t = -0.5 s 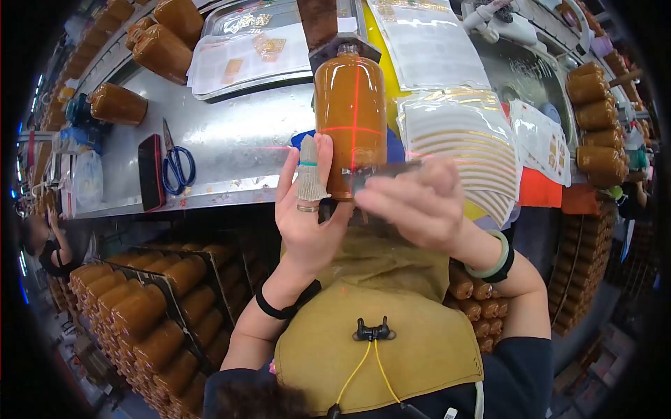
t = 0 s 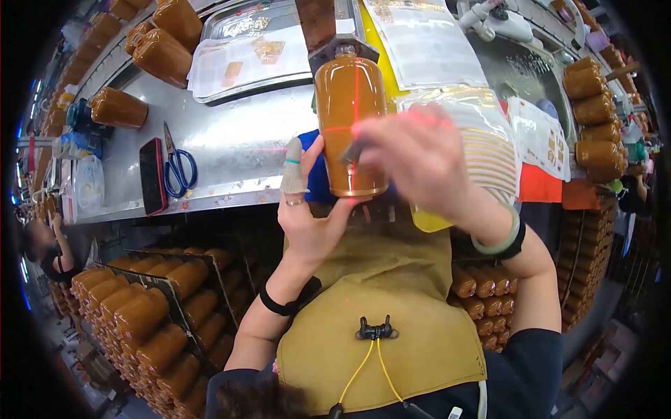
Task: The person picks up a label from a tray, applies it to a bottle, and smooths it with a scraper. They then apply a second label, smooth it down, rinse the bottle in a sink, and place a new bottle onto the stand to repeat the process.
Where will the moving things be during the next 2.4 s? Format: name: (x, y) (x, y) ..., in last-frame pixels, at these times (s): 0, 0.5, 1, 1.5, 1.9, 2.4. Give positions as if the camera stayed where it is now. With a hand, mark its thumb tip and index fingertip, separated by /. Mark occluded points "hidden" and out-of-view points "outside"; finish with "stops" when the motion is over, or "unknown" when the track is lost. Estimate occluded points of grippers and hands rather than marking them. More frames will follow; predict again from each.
dark flat scraper: (359, 149) (390, 157) (438, 151) (439, 152) (404, 134) hidden
left hand: (349, 190)/(312, 142) (345, 190)/(310, 137) (347, 184)/(342, 172) (359, 175)/(363, 154) (355, 190)/(346, 167) (356, 186)/(308, 139)
right hand: (375, 155)/(366, 142) (390, 155)/(401, 124) (447, 138)/(446, 124) (451, 138)/(447, 121) (419, 140)/(414, 115) (367, 209)/(350, 204)

